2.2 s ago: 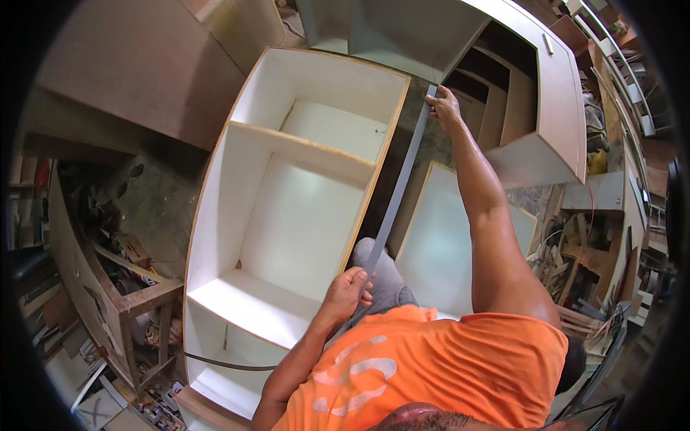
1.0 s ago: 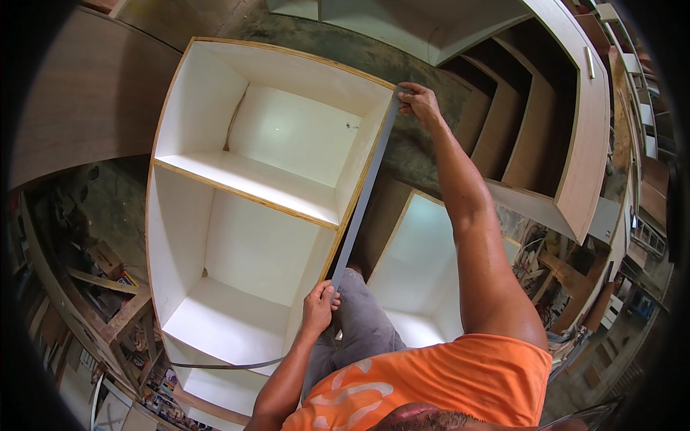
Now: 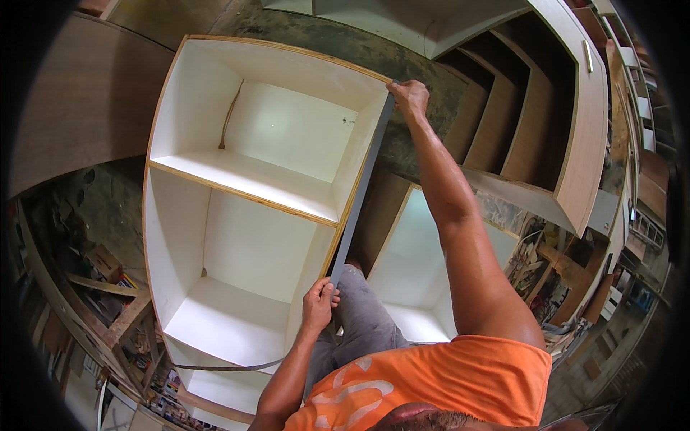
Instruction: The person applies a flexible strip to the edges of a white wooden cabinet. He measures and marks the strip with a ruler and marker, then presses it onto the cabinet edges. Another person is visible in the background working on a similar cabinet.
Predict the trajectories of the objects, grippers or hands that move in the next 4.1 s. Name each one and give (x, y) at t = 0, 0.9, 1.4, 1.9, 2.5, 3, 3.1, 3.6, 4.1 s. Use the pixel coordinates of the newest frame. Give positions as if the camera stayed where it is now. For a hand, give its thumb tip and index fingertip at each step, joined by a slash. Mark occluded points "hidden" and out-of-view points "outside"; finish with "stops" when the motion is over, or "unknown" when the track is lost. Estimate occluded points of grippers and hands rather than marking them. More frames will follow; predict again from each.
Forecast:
grey edge banding strip: (347, 235) (346, 236) (343, 240) (339, 247) (338, 238) (343, 224) (344, 223) (343, 222) (331, 260)
left hand: (331, 284)/(332, 280) (329, 284)/(330, 279) (326, 281)/(328, 278) (329, 275)/(331, 273) (331, 251)/(329, 247) (336, 235)/(334, 231) (336, 235)/(334, 230) (335, 234)/(333, 232) (388, 129)/(377, 121)
right hand: (392, 88)/(399, 91) (393, 86)/(398, 79) (390, 87)/(399, 84) (366, 166)/(375, 164) (346, 227)/(347, 228) stops

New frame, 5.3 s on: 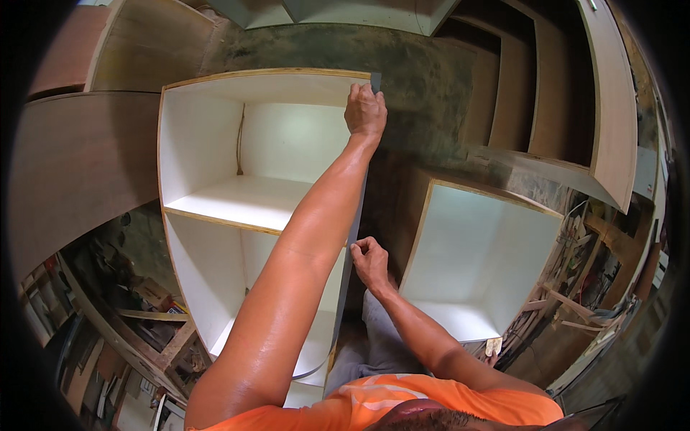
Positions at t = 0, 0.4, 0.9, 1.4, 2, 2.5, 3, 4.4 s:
grey edge banding strip: (346, 275) (347, 280) (345, 296) (346, 296) (345, 313) (331, 364) (334, 359) (335, 366)
left hand: (381, 94)/(373, 93) (356, 101)/(352, 104) (340, 310)/(338, 305) (340, 306)/(339, 301) (343, 322)/(343, 319) (323, 395)/(328, 397) (328, 382)/(335, 387) (332, 373)/(339, 375)
right hand: (355, 245)/(358, 247) (358, 241)/(362, 243) (348, 301)/(349, 302) (348, 297)/(352, 297) (352, 293)/(356, 291) (344, 335)/(331, 335) (348, 328)/(338, 328) (342, 358)/(334, 358)

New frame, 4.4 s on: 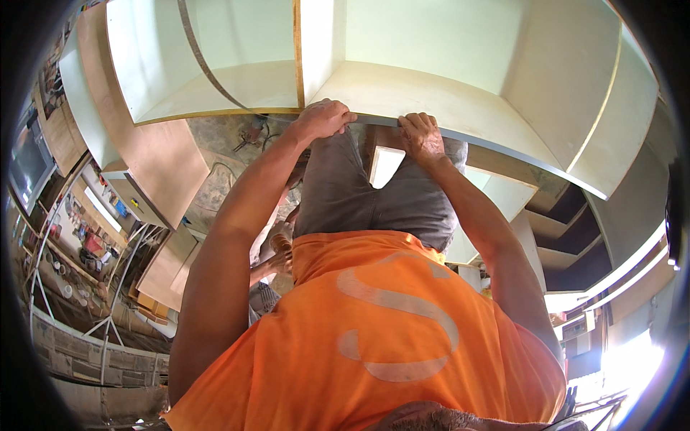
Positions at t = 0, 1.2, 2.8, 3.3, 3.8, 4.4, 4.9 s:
grey edge banding strip: (379, 121) (342, 115) (501, 148) (449, 133) (322, 109) (308, 109) (302, 109)
left hand: (355, 116)/(344, 125) (299, 109)/(293, 111) (495, 149)/(494, 145) (427, 126)/(428, 115) (289, 113)/(293, 101) (289, 113)/(297, 101) (278, 114)/(282, 105)
right hand: (405, 131)/(400, 118) (361, 122)/(355, 110) (498, 152)/(492, 150) (481, 152)/(482, 150) (349, 127)/(339, 108) (331, 116)/(324, 103) (326, 118)/(321, 105)

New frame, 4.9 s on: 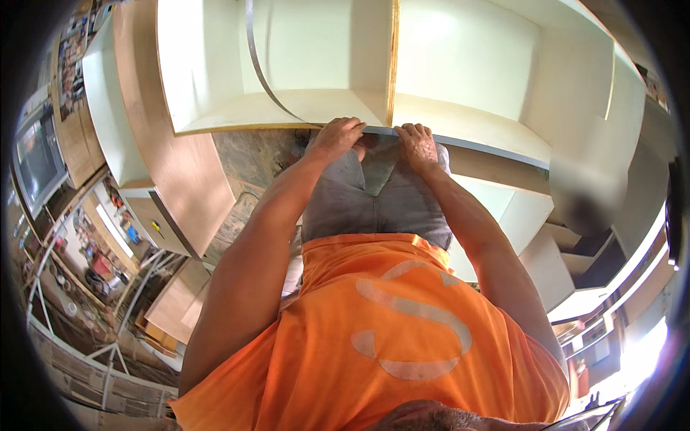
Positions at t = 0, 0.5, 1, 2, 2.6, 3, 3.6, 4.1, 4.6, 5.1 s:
grey edge banding strip: (382, 130) (380, 130) (349, 111) (353, 125) (328, 132) (312, 145) (349, 133) (363, 130) (347, 133) (332, 137)
left hand: (357, 134)/(361, 126) (306, 123)/(308, 120) (299, 116)/(296, 113) (189, 128)/(182, 129) (164, 150)/(161, 151) (132, 172)/(130, 176) (270, 121)/(275, 113) (324, 128)/(327, 122) (314, 128)/(318, 124) (269, 141)/(273, 131)
right hand: (403, 140)/(399, 128) (349, 139)/(350, 139) (304, 127)/(306, 125) (312, 124)/(306, 126) (314, 130)/(311, 133) (304, 138)/(300, 139) (302, 133)/(298, 134) (298, 130)/(297, 132) (301, 133)/(297, 135) (304, 137)/(302, 138)

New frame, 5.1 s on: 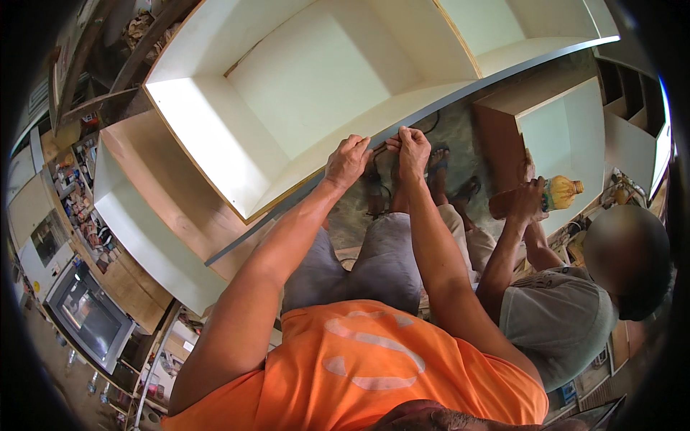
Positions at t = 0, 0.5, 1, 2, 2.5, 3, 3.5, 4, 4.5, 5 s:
grey edge banding strip: (431, 109) (440, 107) (412, 123) (391, 136) (340, 166) (343, 165) (341, 166) (326, 175) (327, 174) (322, 177)
left hand: (369, 153)/(368, 139) (369, 152)/(369, 140) (348, 165)/(348, 154) (253, 223)/(252, 224) (245, 228)/(245, 228) stops
right hand: (403, 127)/(400, 132) (396, 140)/(392, 128) (371, 157)/(360, 146) (356, 165)/(345, 156) (296, 202)/(286, 193) (297, 199)/(288, 193) (293, 206)/(280, 197) (268, 218)/(261, 214) (271, 217)/(262, 211) (259, 222)/(254, 215)

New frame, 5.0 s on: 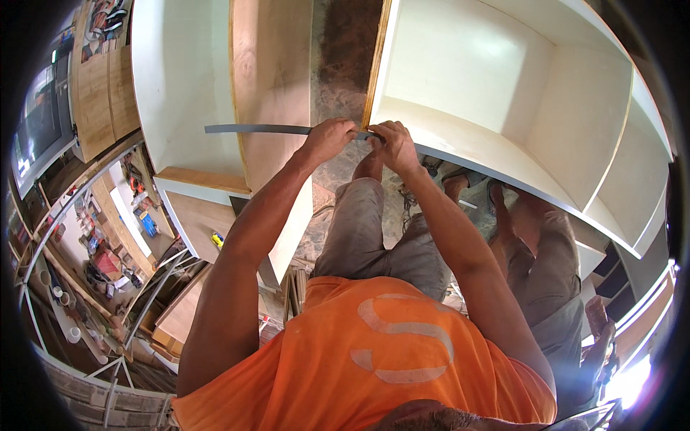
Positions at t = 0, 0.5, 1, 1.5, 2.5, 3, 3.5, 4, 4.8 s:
grey edge banding strip: (466, 163) (463, 163) (506, 179) (480, 169) (524, 187) (516, 175) stops
left hand: (354, 135)/(352, 131) (354, 136)/(351, 132) (354, 135)/(353, 131) (354, 135)/(352, 133) (343, 144)/(339, 145) (347, 161)/(343, 141) (366, 148)/(373, 131) (361, 148)/(368, 128) (445, 155)/(445, 146)
right hand: (373, 141)/(372, 129) (371, 134)/(369, 132) (371, 125)/(370, 123) (411, 110)/(412, 105) (353, 137)/(356, 134) (408, 156)/(409, 138) (405, 151)/(402, 140) (442, 171)/(447, 152) (561, 199)/(556, 198)

